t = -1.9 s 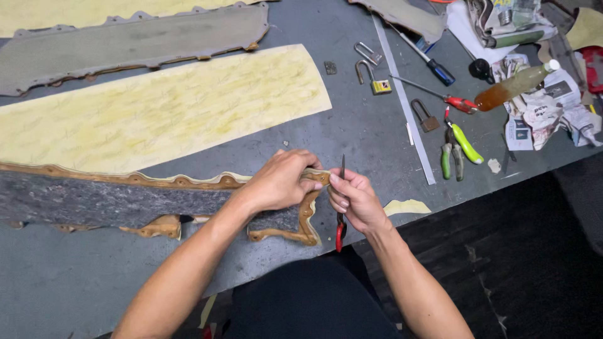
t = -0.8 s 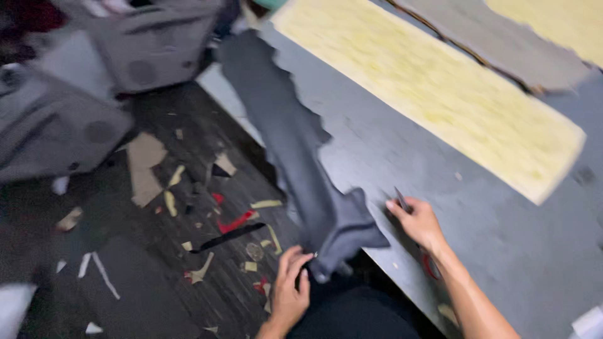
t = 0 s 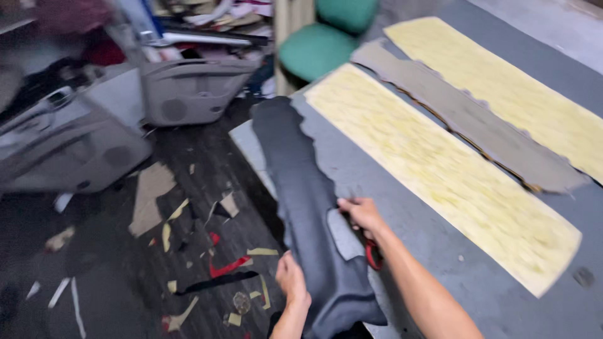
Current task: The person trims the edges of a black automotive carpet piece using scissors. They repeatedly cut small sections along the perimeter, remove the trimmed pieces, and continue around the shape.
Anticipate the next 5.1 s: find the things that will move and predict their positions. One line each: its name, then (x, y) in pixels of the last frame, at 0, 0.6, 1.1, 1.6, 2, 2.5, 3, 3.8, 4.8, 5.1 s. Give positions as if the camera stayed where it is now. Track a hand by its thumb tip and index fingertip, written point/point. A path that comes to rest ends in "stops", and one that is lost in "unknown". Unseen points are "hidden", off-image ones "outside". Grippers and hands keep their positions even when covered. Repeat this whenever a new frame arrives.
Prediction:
black leather-covered car trim panel: (303, 198) (282, 148) (384, 172) (411, 157) (406, 176) (395, 168) (396, 78) (437, 78) (410, 145) (411, 161)
red and black handled scissors: (365, 234) (374, 206) (486, 242) (425, 259) (395, 233) (387, 214) (400, 122) (481, 46) (385, 152) (380, 133)
left hand: (287, 256)/(292, 252) (260, 229)/(259, 230) (296, 157)/(297, 158) (361, 96)/(368, 87) (294, 118)/(291, 123) (293, 125)/(293, 128) (323, 50)/(331, 54) (316, 3)/(324, 2) (324, 118)/(325, 126) (324, 129)/(324, 133)
right hand: (340, 202)/(341, 211) (351, 173)/(348, 178) (474, 201)/(463, 198) (427, 225)/(418, 228) (397, 205)/(386, 209) (376, 187)/(369, 193) (369, 124)/(397, 98) (448, 24)/(457, 22) (343, 133)/(362, 133) (358, 110)/(364, 117)

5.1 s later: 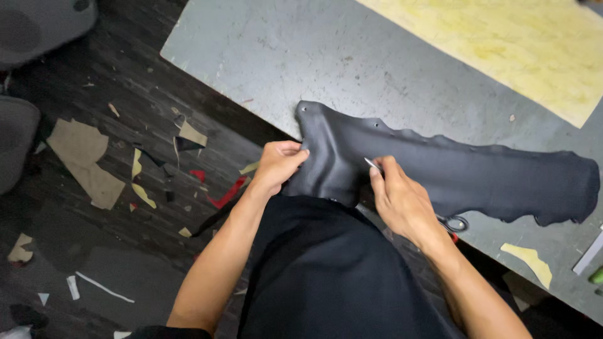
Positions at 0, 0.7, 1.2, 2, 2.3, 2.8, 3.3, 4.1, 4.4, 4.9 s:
black leather-covered car trim panel: (438, 174) (428, 162) (433, 159) (423, 162) (416, 151) (431, 158) (429, 162) (434, 160) (436, 162) (426, 160)
red and black handled scissors: (419, 207) (372, 170) (373, 171) (371, 177) (344, 167) (366, 151) (363, 141) (361, 135) (358, 131) (364, 143)
left hand: (308, 153)/(308, 152) (309, 153)/(311, 152) (310, 158)/(311, 151) (301, 154)/(304, 152) (290, 162)/(290, 156) (291, 153)/(295, 150) (292, 145)/(298, 145) (293, 145)/(299, 147) (293, 145)/(298, 147) (285, 142)/(283, 142)
right hand: (372, 170)/(377, 164) (319, 159)/(326, 154) (320, 156)/(329, 156) (314, 161)/(314, 151) (300, 164)/(299, 144) (315, 150)/(317, 151) (312, 150)/(316, 142) (306, 150)/(314, 142) (317, 150)/(316, 142) (315, 151)/(317, 142)

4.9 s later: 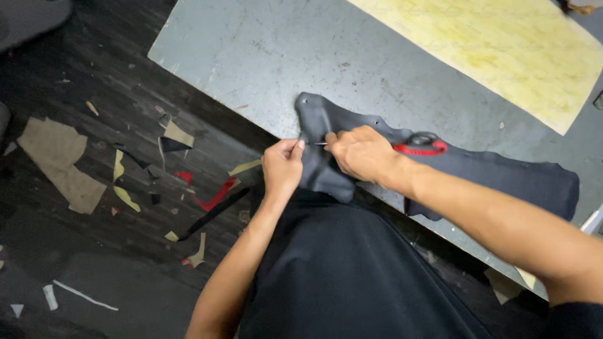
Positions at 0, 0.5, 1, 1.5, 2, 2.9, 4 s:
black leather-covered car trim panel: (448, 166) (450, 171) (450, 171) (452, 167) (449, 170) (451, 161) (449, 151)
red and black handled scissors: (386, 146) (392, 148) (386, 143) (382, 140) (385, 146) (383, 149) (364, 184)
left hand: (303, 141)/(300, 140) (297, 149)/(309, 139) (303, 140)/(306, 141) (310, 141)/(312, 140) (313, 143)/(314, 139) (314, 145)/(316, 137) (318, 143)/(320, 134)
right hand: (336, 152)/(337, 143) (331, 141)/(341, 143) (325, 150)/(338, 140) (325, 150)/(339, 142) (329, 150)/(338, 146) (331, 150)/(338, 149) (325, 155)/(333, 160)

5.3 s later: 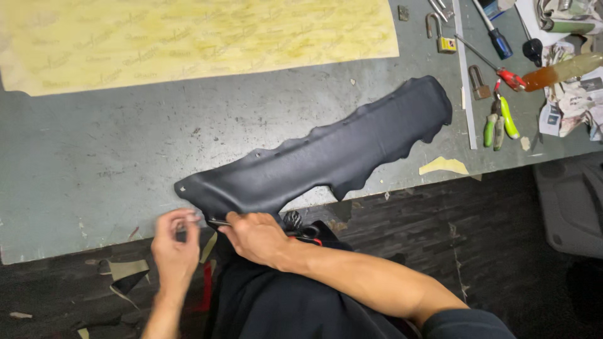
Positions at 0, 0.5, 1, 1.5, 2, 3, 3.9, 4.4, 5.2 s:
black leather-covered car trim panel: (320, 162) (325, 159) (350, 160) (352, 142) (350, 147) (350, 147) (351, 149) (352, 146) (350, 143)
red and black handled scissors: (271, 234) (325, 224) (339, 241) (290, 241) (280, 245) (281, 246) (315, 228) (328, 186) (318, 176)
left hand: (194, 219)/(186, 212) (211, 210)/(197, 199) (236, 208)/(222, 190) (257, 190)/(253, 192) (257, 191)/(249, 191) (256, 192)/(249, 192) (258, 192)/(257, 191) (260, 193)/(254, 195) (257, 193)/(253, 195)
right hand: (222, 230)/(234, 228) (287, 204)/(289, 202) (307, 207)/(307, 203) (273, 205)/(277, 208) (267, 208)/(271, 213) (265, 211)/(270, 213) (276, 205)/(284, 204) (277, 194)/(285, 190) (275, 197)/(279, 194)

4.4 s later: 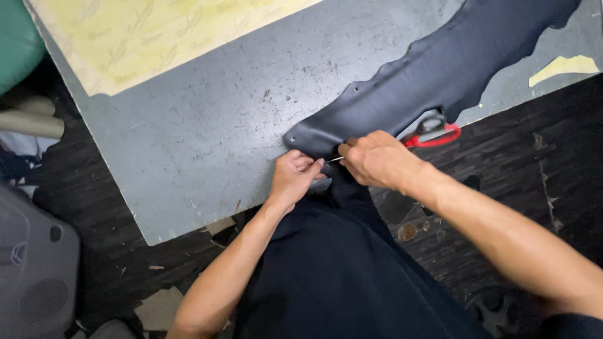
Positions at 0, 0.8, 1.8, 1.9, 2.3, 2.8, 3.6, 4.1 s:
black leather-covered car trim panel: (422, 80) (418, 76) (422, 94) (426, 92) (422, 93) (422, 85) (442, 87) (432, 102)
red and black handled scissors: (400, 142) (385, 131) (393, 198) (391, 197) (388, 203) (385, 208) (424, 197) (431, 173)
left hand: (322, 161)/(317, 164) (320, 161)/(316, 164) (316, 156)/(303, 156) (317, 157)/(305, 155) (316, 156)/(304, 153) (314, 157)/(301, 157) (325, 194)/(315, 180) (313, 214)/(304, 194)
right hand: (344, 163)/(351, 157) (341, 165)/(345, 162) (341, 173)/(371, 156) (342, 171)/(369, 155) (342, 172)/(374, 160) (344, 173)/(371, 167) (391, 163)/(418, 157) (395, 170)/(414, 157)

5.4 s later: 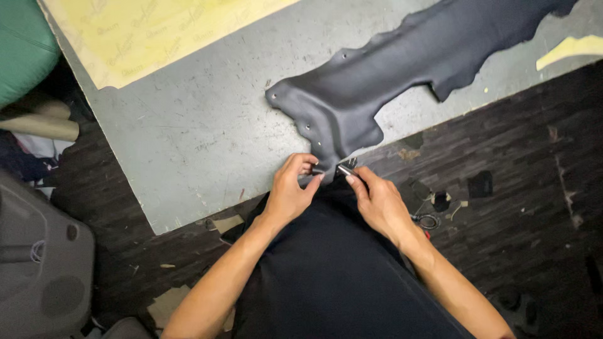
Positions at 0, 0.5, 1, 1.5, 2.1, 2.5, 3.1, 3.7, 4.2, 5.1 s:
red and black handled scissors: (391, 204) (388, 203) (387, 205) (380, 205) (374, 206) (373, 205) (377, 200) (369, 200) (383, 184) (384, 164)
left hand: (321, 177)/(314, 162) (318, 162)/(319, 160) (315, 159)/(315, 160) (321, 167)/(311, 155) (320, 167)/(308, 156) (318, 167)/(308, 153) (319, 171)/(309, 154) (321, 170)/(309, 152) (317, 171)/(304, 148) (316, 172)/(306, 153)
right hand: (350, 178)/(352, 175) (347, 175)/(351, 171) (347, 176)/(352, 172) (333, 177)/(340, 177) (329, 176)/(335, 176) (329, 176)/(334, 175) (334, 178)/(333, 166) (330, 177)/(330, 166) (330, 172)/(337, 167) (330, 175)/(341, 168)

